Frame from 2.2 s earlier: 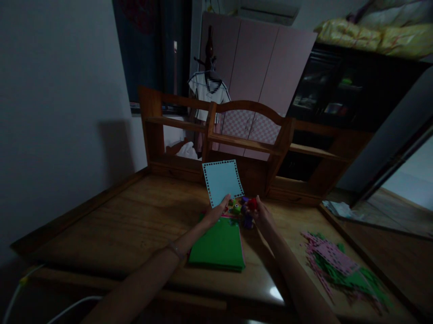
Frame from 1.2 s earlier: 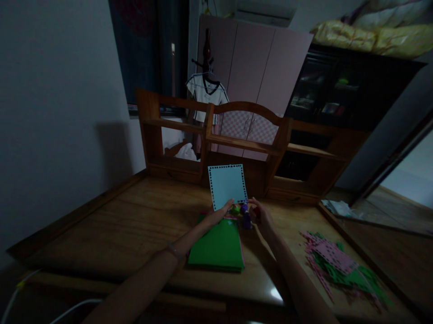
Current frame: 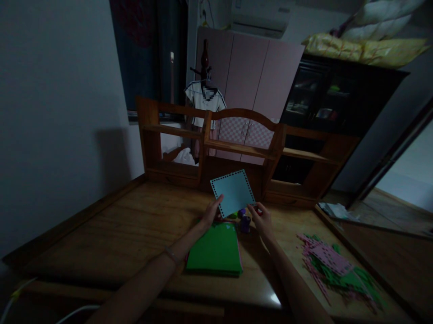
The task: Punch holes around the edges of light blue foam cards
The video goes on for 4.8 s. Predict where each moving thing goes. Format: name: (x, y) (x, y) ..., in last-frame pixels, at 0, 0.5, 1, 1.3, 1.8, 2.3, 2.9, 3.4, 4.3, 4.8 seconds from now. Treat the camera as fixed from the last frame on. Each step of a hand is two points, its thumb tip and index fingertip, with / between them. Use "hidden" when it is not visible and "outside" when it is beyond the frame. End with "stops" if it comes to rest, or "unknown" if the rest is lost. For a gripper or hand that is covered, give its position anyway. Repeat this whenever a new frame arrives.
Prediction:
light blue foam card with punched edges: (233, 193) (236, 196) (220, 188) (219, 189) (220, 188) (226, 189) (230, 192) (234, 192) (238, 198) (238, 198)
red craft punch: (258, 212) (259, 210) (253, 209) (248, 204) (249, 204) (247, 204) stops
left hand: (224, 198)/(227, 208) (235, 209)/(234, 219) (226, 198)/(230, 211) (229, 201)/(231, 215) (231, 204)/(235, 212) (233, 206)/(233, 217) (234, 208)/(233, 218) (234, 210)/(235, 214) (234, 213)/(234, 218) (235, 213)/(234, 220)
right hand: (250, 207)/(251, 210) (252, 205)/(251, 207) (256, 203)/(246, 201) (249, 206)/(246, 201) (250, 206)/(249, 202) (247, 209)/(247, 203) (246, 208)/(246, 203) (247, 207)/(247, 204) (245, 209)/(244, 208) (245, 209)/(244, 208)

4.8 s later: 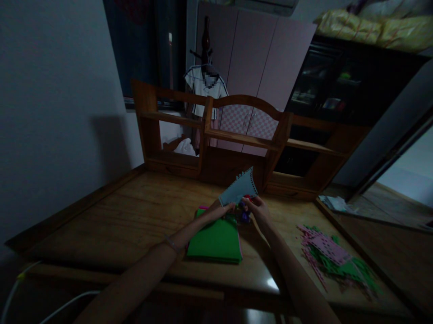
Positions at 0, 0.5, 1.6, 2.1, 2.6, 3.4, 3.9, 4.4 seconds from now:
light blue foam card with punched edges: (239, 189) (239, 189) (239, 188) (241, 189) (238, 186) (234, 181) (236, 182) (239, 186)
red craft punch: (248, 198) (247, 198) (250, 200) (246, 198) (245, 199) (253, 195) (257, 196) hidden
right hand: (246, 200)/(246, 199) (246, 200)/(245, 199) (246, 200)/(246, 201) (244, 201)/(243, 198) (242, 201)/(241, 198) (260, 190)/(250, 195) (263, 190)/(252, 196) unknown

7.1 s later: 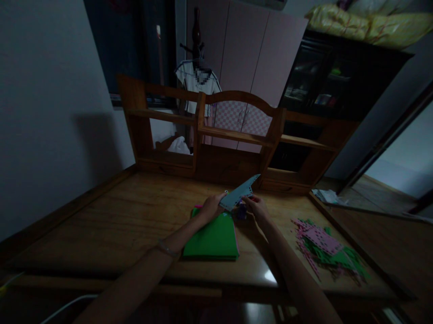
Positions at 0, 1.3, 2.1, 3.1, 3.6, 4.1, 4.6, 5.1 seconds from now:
light blue foam card with punched edges: (239, 193) (234, 186) stops
left hand: (225, 205)/(230, 197) (227, 195)/(224, 207) (230, 199)/(226, 210) stops
right hand: (243, 197)/(244, 200) (261, 188)/(253, 192) (246, 196)/(246, 199) (244, 197)/(246, 199) (244, 197)/(245, 199) (243, 198)/(245, 200) (242, 199)/(244, 200) (239, 202)/(241, 199)

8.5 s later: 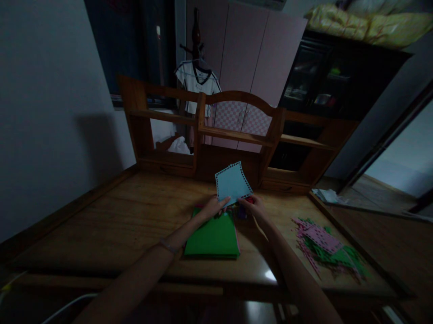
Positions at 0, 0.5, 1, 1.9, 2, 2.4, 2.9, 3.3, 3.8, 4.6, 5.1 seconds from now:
light blue foam card with punched edges: (233, 184) (232, 183) (225, 175) (218, 171) (218, 171) (219, 172) (216, 170) (216, 171) (216, 171) (220, 172) (228, 177)
purple craft punch: (242, 214) (242, 214) (242, 214) (242, 214) (242, 214) (241, 213) (240, 212) (240, 213) (239, 213) (237, 195) (238, 194)
left hand: (229, 198)/(225, 209) (229, 198)/(225, 209) (223, 191)/(222, 200) (220, 188)/(221, 194) (220, 188)/(221, 194) (220, 188)/(220, 197) (218, 186)/(219, 196) (218, 187)/(218, 197) (218, 186)/(218, 196) (220, 188)/(220, 199) (228, 195)/(229, 194)

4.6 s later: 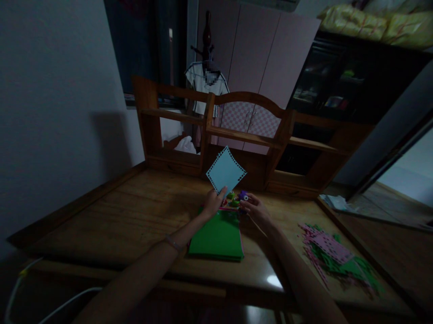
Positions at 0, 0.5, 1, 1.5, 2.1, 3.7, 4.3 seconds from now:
light blue foam card with punched edges: (226, 172) (235, 178) (241, 184) (243, 193) (244, 195) (244, 195) (247, 197)
left hand: (226, 188)/(226, 199) (234, 196)/(234, 195) (233, 195)/(233, 201) (231, 203)/(236, 198) (233, 203)/(237, 198) (234, 204)/(236, 200) (234, 204)/(236, 203)

